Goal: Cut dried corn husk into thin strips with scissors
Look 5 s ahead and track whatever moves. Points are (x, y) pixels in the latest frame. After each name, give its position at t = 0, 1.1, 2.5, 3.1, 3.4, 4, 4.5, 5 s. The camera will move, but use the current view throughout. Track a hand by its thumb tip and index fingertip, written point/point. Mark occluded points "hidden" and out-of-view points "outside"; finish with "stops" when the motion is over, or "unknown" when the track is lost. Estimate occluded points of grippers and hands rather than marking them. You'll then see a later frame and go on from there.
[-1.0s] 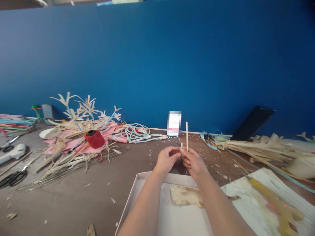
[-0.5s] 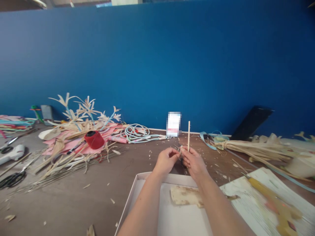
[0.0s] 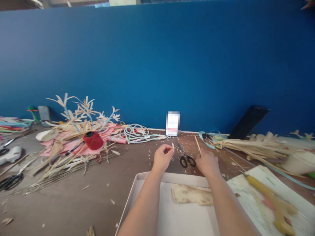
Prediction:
black-handled scissors: (185, 157) (190, 144) (180, 158) stops
long thin husk strip: (199, 147) hidden (203, 153) stops
left hand: (174, 149)/(174, 150) (172, 149)/(171, 147) stops
right hand: (201, 152)/(201, 147) (192, 148)/(188, 142) (180, 157)/(177, 152) stops

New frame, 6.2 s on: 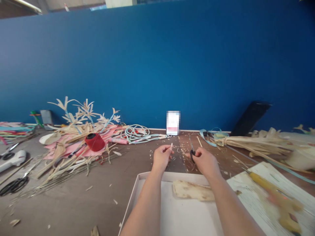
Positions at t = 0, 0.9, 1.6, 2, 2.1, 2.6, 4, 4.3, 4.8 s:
black-handled scissors: (192, 153) hidden (184, 156) stops
small husk piece: (171, 146) (179, 148) (185, 148) stops
star-shaped husk flower: (88, 163) (88, 163) (88, 163) hidden hidden hidden (106, 141) (139, 129) (156, 138)
left hand: (173, 146)/(173, 146) (180, 151)/(179, 152) (161, 141)/(161, 139) (112, 148)/(111, 148) (110, 151)/(108, 151) (111, 153)/(108, 157) (113, 141)/(111, 141) (140, 135)/(139, 135) (151, 141)/(152, 139)
right hand: (190, 154)/(196, 158) (183, 149)/(180, 149) stops

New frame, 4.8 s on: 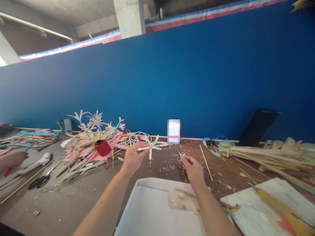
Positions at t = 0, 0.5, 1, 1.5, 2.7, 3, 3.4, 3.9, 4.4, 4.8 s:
star-shaped husk flower: (151, 146) (130, 153) (124, 153) (121, 154) stops
left hand: (149, 149)/(150, 147) (129, 157)/(128, 158) (127, 154)/(125, 156) (112, 159)/(110, 161) (110, 157)/(110, 157) (111, 158)/(110, 156) (112, 158)/(112, 157) (108, 161)/(107, 162) (111, 160)/(111, 158) (112, 160)/(111, 158)

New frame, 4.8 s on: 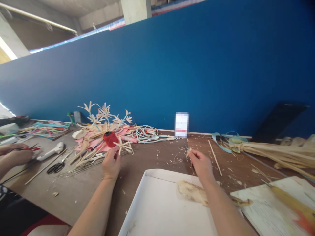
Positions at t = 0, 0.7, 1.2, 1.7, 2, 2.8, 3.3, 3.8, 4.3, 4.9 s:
star-shaped husk flower: (129, 146) (129, 146) (128, 146) (135, 143) (135, 144) (127, 147) stops
star-shaped husk flower: (121, 145) (119, 150) (115, 152) stops
left hand: (120, 151)/(119, 149) (124, 151)/(122, 153) (132, 150)/(131, 152) (133, 148)/(133, 147) (133, 149)/(133, 147) (129, 150)/(128, 153) (127, 146)/(127, 149) (155, 123)/(155, 129) (174, 144)/(176, 148) (185, 153)/(187, 152)

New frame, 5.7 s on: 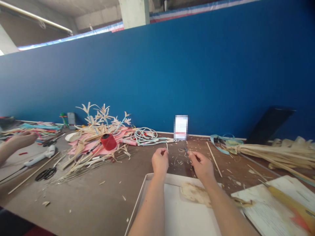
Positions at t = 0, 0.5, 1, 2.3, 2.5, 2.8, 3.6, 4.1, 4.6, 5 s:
broad dried corn husk: (199, 195) (199, 195) (199, 195) (184, 145) (186, 145) (182, 148) (180, 146) (175, 145) (183, 146) (182, 146)
small husk piece: (167, 146) (163, 150) (159, 154) stops
left hand: (166, 151)/(167, 150) (159, 150)/(158, 147) (193, 183)/(195, 182) (177, 152)/(177, 153) (179, 153)/(179, 152) (182, 154)/(182, 154) (178, 151)/(178, 150) (181, 153)/(181, 152) (182, 152)/(183, 157) (179, 152)/(181, 154)
right hand: (191, 153)/(188, 153) (190, 154)/(188, 154) (194, 152)/(191, 151) (186, 153)/(191, 153) (189, 154)/(187, 154) (186, 155)/(184, 158) (182, 158)/(183, 160) (182, 159)/(184, 161) (184, 158)/(182, 157) (185, 157)/(184, 157)

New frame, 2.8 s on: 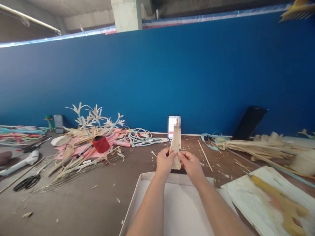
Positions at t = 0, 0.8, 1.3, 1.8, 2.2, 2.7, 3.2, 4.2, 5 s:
black-handled scissors: (182, 155) (182, 155) (182, 155) (182, 155) (182, 155) (182, 155) (186, 161) (172, 168) (170, 168)
broad dried corn husk: (176, 146) (174, 144) (169, 143) (176, 144) (176, 144) (167, 140) (164, 142) (146, 142) (148, 142)
left hand: (176, 151)/(176, 152) (171, 149)/(172, 149) (175, 150)/(174, 150) (176, 150)/(177, 155) (173, 150)/(175, 152) (170, 149)/(169, 152) (169, 148)/(168, 150) (155, 145)/(153, 145) (160, 146)/(155, 143)
right hand: (179, 152)/(177, 155) (176, 155)/(177, 158) (176, 156)/(178, 158) (178, 155)/(176, 154) (178, 154)/(178, 155) (192, 152)/(191, 152) (188, 163)/(189, 159) (174, 163)/(173, 158) (174, 162)/(173, 158)

